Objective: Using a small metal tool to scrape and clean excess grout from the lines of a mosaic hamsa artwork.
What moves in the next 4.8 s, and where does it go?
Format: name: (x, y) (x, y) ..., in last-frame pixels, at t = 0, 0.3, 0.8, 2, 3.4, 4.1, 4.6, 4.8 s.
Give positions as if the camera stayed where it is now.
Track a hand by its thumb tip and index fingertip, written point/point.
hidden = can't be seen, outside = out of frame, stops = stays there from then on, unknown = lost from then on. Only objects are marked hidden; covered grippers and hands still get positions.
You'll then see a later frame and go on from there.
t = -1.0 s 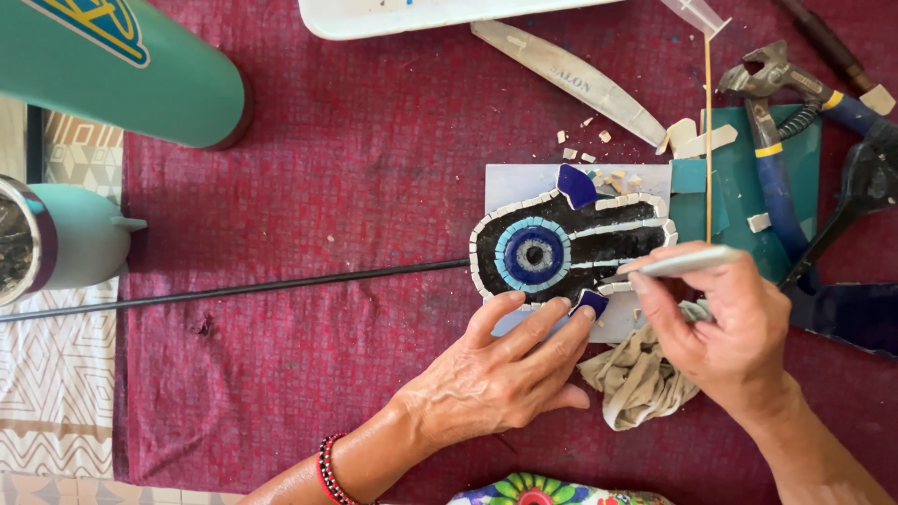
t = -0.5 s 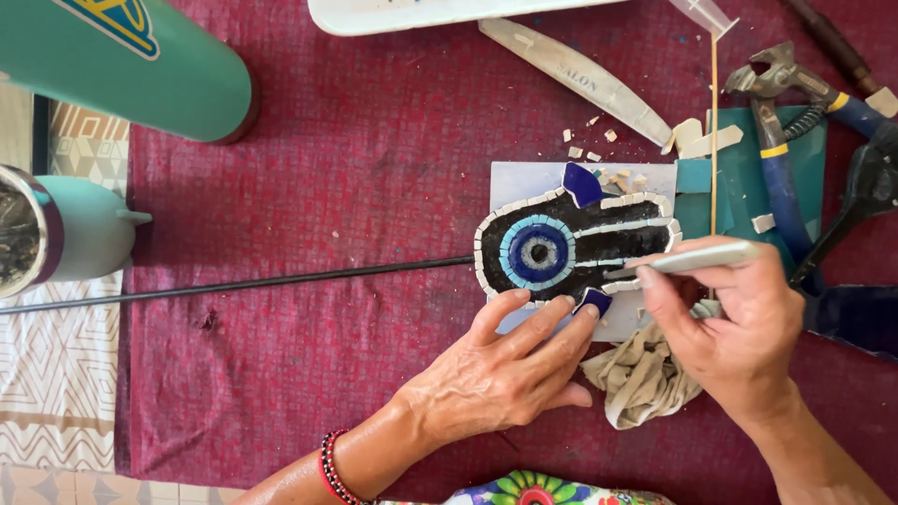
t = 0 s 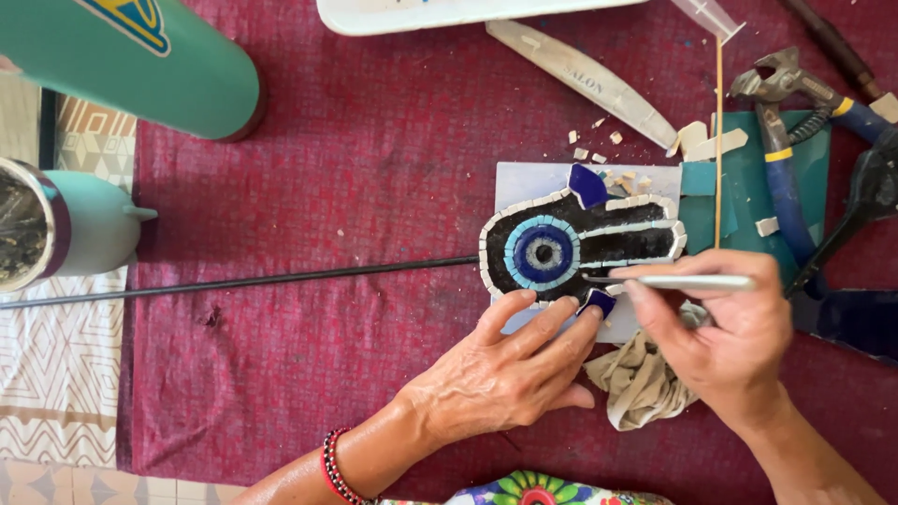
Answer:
slim metal scraping tool: (668, 282) (690, 268) (614, 262) (620, 268) (695, 306) (584, 271) (590, 262) (598, 262)
left hand: (603, 396)/(585, 336) (599, 398)/(588, 334) (605, 407)/(595, 342) (604, 408)/(592, 344) (570, 349)/(540, 348) (582, 360)/(561, 301) (586, 357)/(552, 306) (586, 357)/(550, 308)
right hand: (635, 282)/(639, 273) (650, 276)/(711, 252) (592, 288)/(604, 271) (591, 287)/(611, 269) (641, 296)/(681, 290) (596, 271)/(564, 254) (593, 249)/(568, 244) (596, 242)/(571, 243)

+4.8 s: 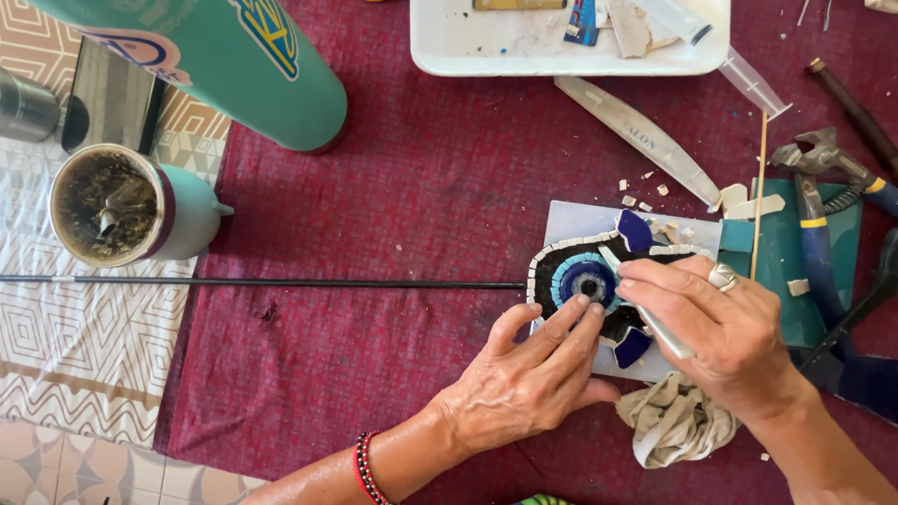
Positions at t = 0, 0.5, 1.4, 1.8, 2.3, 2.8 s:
slim metal scraping tool: (644, 302) (652, 298) (656, 302) (648, 296) (650, 295) (664, 304)
right hand: (643, 283)/(620, 282) (632, 283)/(626, 282) (643, 284)/(627, 285) (642, 282)/(619, 278) (654, 276)/(623, 281) (660, 287)/(639, 292)

